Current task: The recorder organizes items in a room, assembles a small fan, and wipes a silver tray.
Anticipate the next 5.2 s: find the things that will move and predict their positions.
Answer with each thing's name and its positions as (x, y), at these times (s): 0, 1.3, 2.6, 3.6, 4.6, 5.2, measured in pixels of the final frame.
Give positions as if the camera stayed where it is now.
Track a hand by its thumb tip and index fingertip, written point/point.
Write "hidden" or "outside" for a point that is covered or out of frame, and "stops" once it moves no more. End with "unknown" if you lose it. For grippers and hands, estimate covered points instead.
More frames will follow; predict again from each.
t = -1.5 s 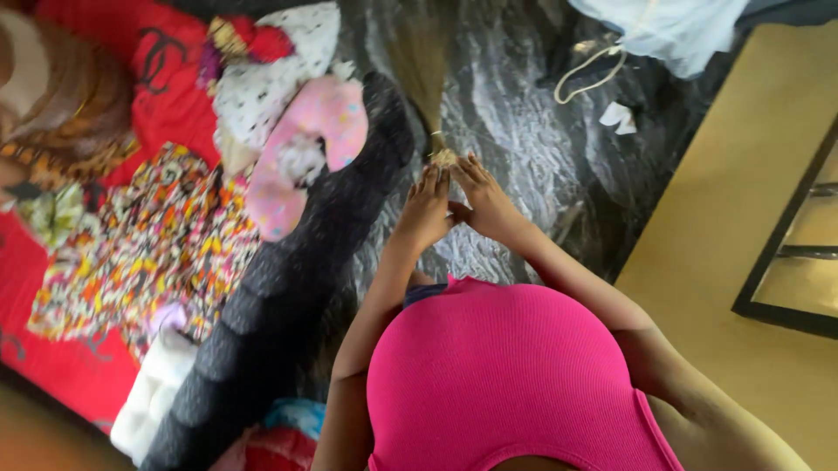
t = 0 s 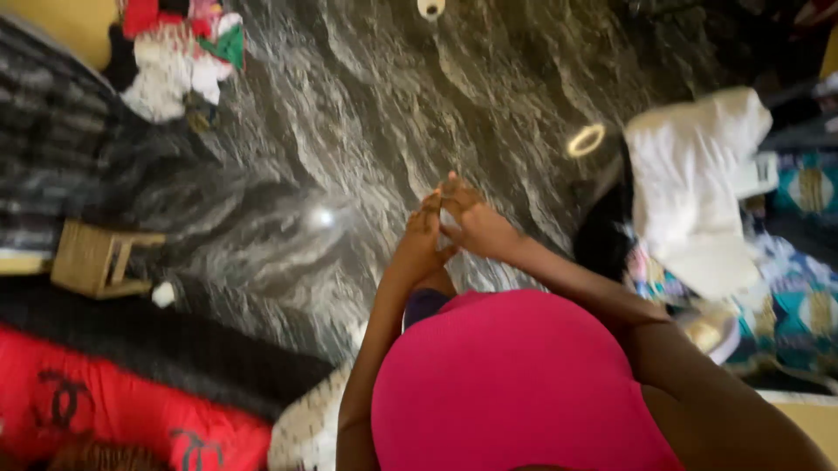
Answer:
left hand: (460, 246)/(438, 191) outside outside outside outside outside
right hand: (445, 230)/(436, 193) outside outside outside outside outside

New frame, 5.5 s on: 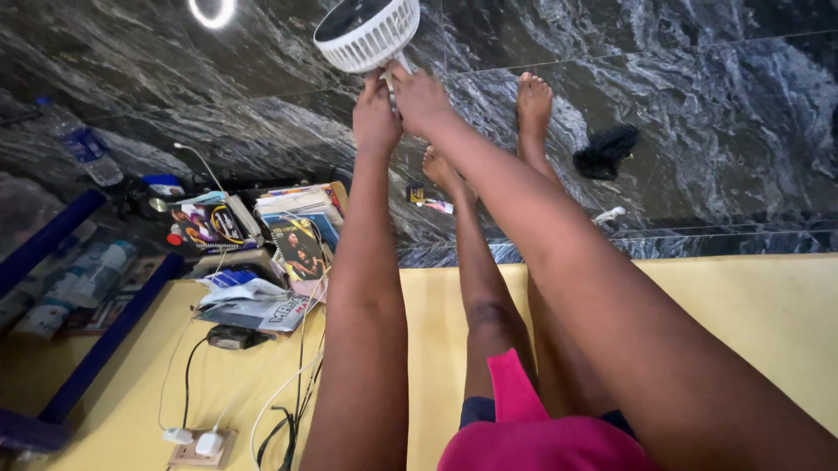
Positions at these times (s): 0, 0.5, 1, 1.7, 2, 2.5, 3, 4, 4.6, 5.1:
small white fan: (369, 35) (450, 119) (478, 190) outside outside hidden hidden hidden hidden hidden
left hand: (393, 109)/(382, 75) (453, 177)/(447, 153) (475, 244)/(470, 224) outside outside unknown
right hand: (408, 114)/(401, 81) (458, 183)/(453, 156) (483, 248)/(477, 230) outside outside unknown

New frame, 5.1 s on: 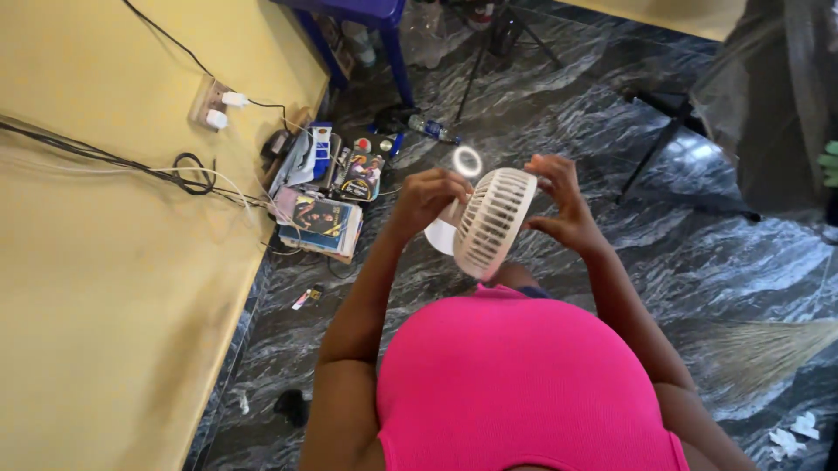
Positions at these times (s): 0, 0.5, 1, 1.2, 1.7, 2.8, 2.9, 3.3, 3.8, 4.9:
small white fan: (490, 222) (426, 44) outside outside outside outside outside outside outside outside
left hand: (461, 199)/(464, 199) (429, 55)/(429, 53) (393, 9)/outside outside outside outside outside outside outside outside
right hand: (520, 228)/(533, 161) (467, 114)/(452, 68) (443, 10)/outside outside outside outside outside outside outside outside

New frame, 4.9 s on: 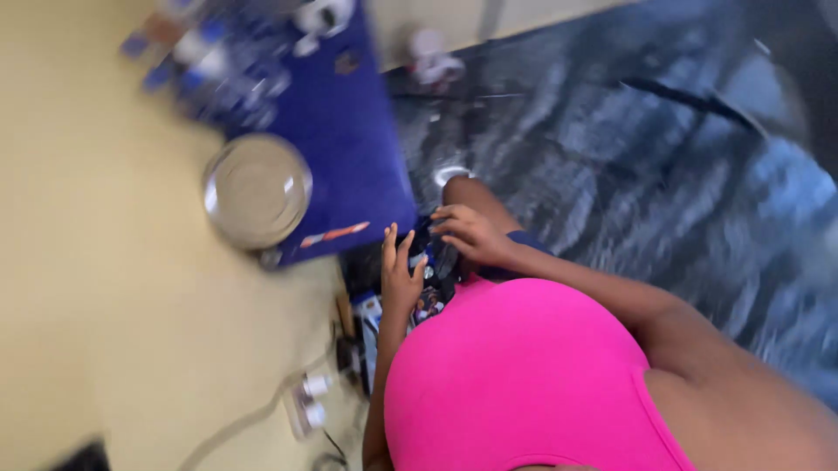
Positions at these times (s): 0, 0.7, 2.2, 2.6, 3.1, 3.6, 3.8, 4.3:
left hand: (425, 259)/(411, 231) (576, 321)/(611, 307) outside outside outside outside outside outside
right hand: (444, 239)/(437, 231) (604, 329)/(610, 310) outside outside outside outside outside outside

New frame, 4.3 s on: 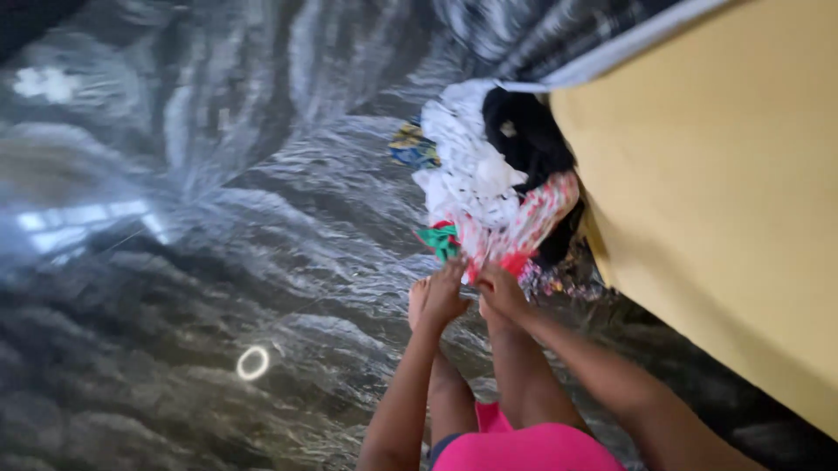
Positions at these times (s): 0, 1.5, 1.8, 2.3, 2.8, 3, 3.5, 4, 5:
red and white strawberry-print cloth: (516, 235) outside outside outside outside outside outside outside outside
left hand: (469, 296)/(464, 257) outside outside outside outside outside outside outside outside
right hand: (479, 284)/(479, 282) outside outside outside outside outside outside outside outside

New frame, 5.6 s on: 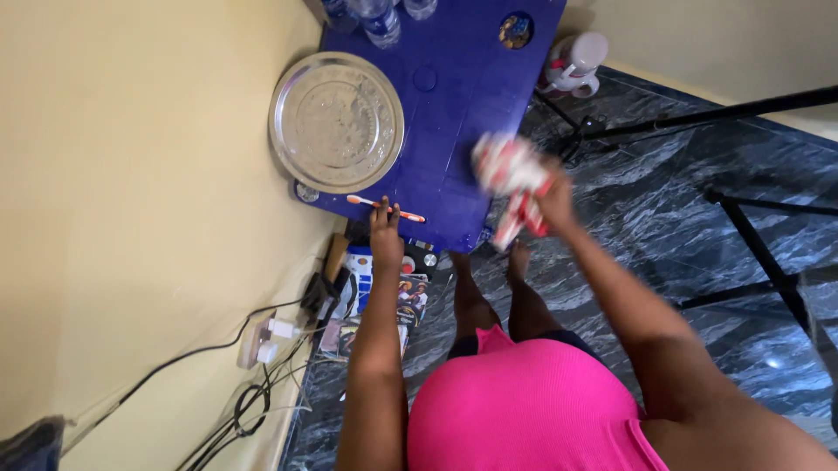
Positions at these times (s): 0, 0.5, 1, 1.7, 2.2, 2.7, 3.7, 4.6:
red and white strawberry-print cloth: (513, 181) (559, 12) (552, 53) (496, 206) (493, 161) (461, 100) (448, 200) (490, 244)
left hand: (392, 233)/(398, 203) (388, 229)/(394, 198) (390, 230)/(398, 201) (390, 224)/(398, 200) (396, 221)/(397, 210) (376, 225)/(372, 198) stops
right hand: (522, 185)/(525, 169) (544, 13)/outside (542, 94)/(539, 45) (496, 221)/(479, 198) (503, 169)/(502, 149) (444, 140)/(444, 108) (411, 230)/(393, 222) (487, 261)/(461, 255)

